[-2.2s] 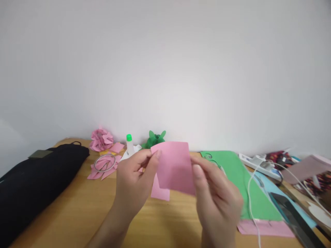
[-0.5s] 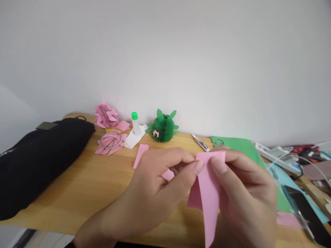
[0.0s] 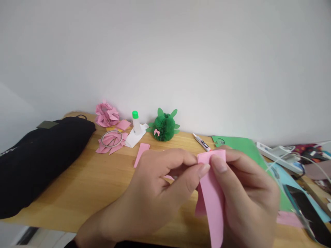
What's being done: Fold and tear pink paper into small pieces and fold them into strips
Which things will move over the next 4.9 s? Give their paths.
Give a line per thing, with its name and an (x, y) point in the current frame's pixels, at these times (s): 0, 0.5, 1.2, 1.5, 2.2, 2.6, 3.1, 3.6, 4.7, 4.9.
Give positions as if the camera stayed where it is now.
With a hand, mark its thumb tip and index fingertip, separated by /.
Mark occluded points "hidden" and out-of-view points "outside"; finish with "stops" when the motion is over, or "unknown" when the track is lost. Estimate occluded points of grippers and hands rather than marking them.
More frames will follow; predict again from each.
pink paper square, folded into a strip: (212, 194) (211, 195) (210, 195) (210, 195) (208, 196) (204, 195) (208, 199) (207, 199) hidden hidden
left hand: (203, 165)/(201, 191) (201, 164)/(196, 195) (202, 165)/(194, 190) (200, 165)/(194, 189) (201, 164)/(190, 186) (196, 160)/(182, 182) (197, 161)/(185, 180) (199, 166)/(191, 186) unknown
right hand: (211, 161)/(209, 158) (214, 157)/(208, 164) (212, 160)/(209, 167) (210, 158)/(209, 165) (220, 163)/(220, 170) (216, 160)/(218, 169) (217, 156)/(224, 167) (218, 177)/(218, 183) unknown

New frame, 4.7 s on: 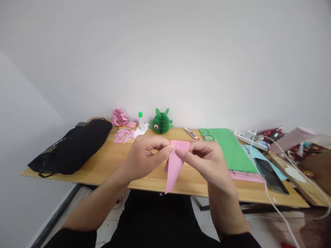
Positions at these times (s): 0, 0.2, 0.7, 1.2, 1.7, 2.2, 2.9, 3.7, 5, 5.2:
pink paper square, folded into a strip: (175, 164) (166, 141) (165, 116) (174, 115) (180, 123) (183, 139) (180, 136) (169, 132) (159, 135) (157, 133)
left hand: (171, 146)/(161, 160) (167, 142)/(159, 155) (165, 133)/(162, 142) (169, 133)/(169, 140) (174, 143)/(173, 146) (173, 150)/(174, 154) (175, 151)/(168, 157) (166, 149)/(158, 156) (152, 141)/(149, 141) (151, 139)/(147, 137)
right hand: (177, 152)/(182, 163) (176, 148)/(183, 158) (174, 138)/(179, 144) (177, 139)/(178, 144) (178, 144)/(184, 150) (179, 154)/(186, 158) (178, 153)/(181, 158) (171, 151)/(173, 155) (149, 155)/(148, 158) (146, 150)/(146, 151)

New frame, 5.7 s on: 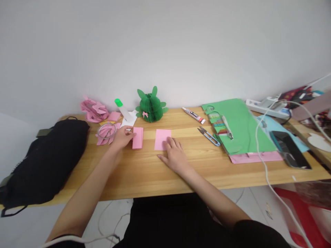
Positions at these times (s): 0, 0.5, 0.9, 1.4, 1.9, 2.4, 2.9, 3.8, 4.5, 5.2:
pink paper square, folded into a strip: (163, 139) (163, 139) (162, 141) (162, 141) (164, 138) (171, 151) (175, 147) (166, 154) (158, 144) (171, 171)
left hand: (138, 134)/(134, 130) (149, 146)/(151, 148) (158, 153)/(158, 149) (158, 150)/(160, 148) (153, 143)/(160, 138) (161, 143)/(150, 160) (160, 152)/(166, 152) (153, 149)/(172, 134) (176, 145)/(179, 133) (187, 154)/(195, 168)
right hand: (159, 155)/(163, 143) (160, 154)/(164, 142) (161, 152)/(167, 140) (164, 151)/(166, 140) (174, 146)/(169, 137) (185, 138)/(185, 150) (183, 130)/(183, 143) (181, 139)/(174, 137) (172, 161)/(167, 142) (184, 150)/(179, 149)

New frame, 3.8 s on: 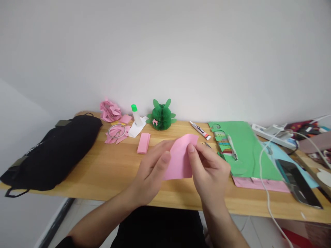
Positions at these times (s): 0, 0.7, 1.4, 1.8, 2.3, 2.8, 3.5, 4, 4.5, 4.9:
pink paper square, folded into a strip: (180, 158) (176, 148) (187, 173) (192, 166) (192, 169) (194, 173) (190, 175) (191, 176) (190, 185) (188, 186)
left hand: (167, 153)/(184, 142) (187, 153)/(189, 143) (198, 162)/(203, 177) (192, 156)/(197, 153) (191, 152)/(195, 159) (193, 156)/(192, 173) (190, 159)/(190, 176) (192, 159)/(192, 175) (194, 160)/(196, 173) (191, 158)/(193, 172)
right hand: (190, 149)/(184, 146) (181, 168)/(182, 148) (194, 159)/(190, 157) (198, 152)/(195, 150) (205, 158)/(202, 153) (206, 161)/(208, 156) (204, 163)/(205, 157) (202, 158)/(204, 159) (201, 160)/(203, 167) (198, 158)/(200, 166)

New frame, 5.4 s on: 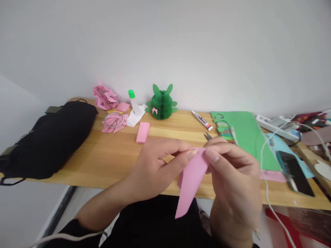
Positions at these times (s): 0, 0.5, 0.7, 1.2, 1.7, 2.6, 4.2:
pink paper square, folded into a strip: (191, 179) (183, 170) (177, 159) (182, 160) (186, 164) (177, 152) (162, 206)
left hand: (193, 152)/(196, 166) (180, 144)/(180, 158) (175, 135)/(176, 142) (181, 140)/(183, 148) (182, 143)/(188, 149) (169, 134)/(174, 138) (151, 193)/(150, 202)
right hand: (207, 151)/(208, 156) (207, 140)/(201, 151) (196, 141)/(190, 149) (187, 147)/(185, 157) (187, 148)/(186, 153) (185, 147)/(184, 148) (162, 194)/(156, 204)

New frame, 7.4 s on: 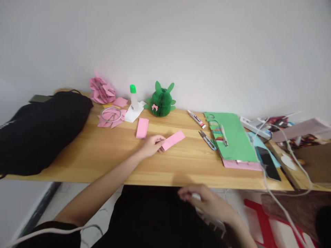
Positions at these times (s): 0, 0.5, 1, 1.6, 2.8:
pink paper square, folded into a strip: (172, 141) (170, 141) (167, 137) (170, 135) (171, 130)
left hand: (166, 141)/(167, 143) (170, 137)/(169, 134) (165, 135)/(166, 138) (165, 131)/(165, 130) (143, 123)/(135, 118)
right hand: (185, 196)/(180, 197) (167, 136)/(168, 132) (171, 135)/(170, 137) (180, 130)/(177, 131) (173, 135)/(174, 138)

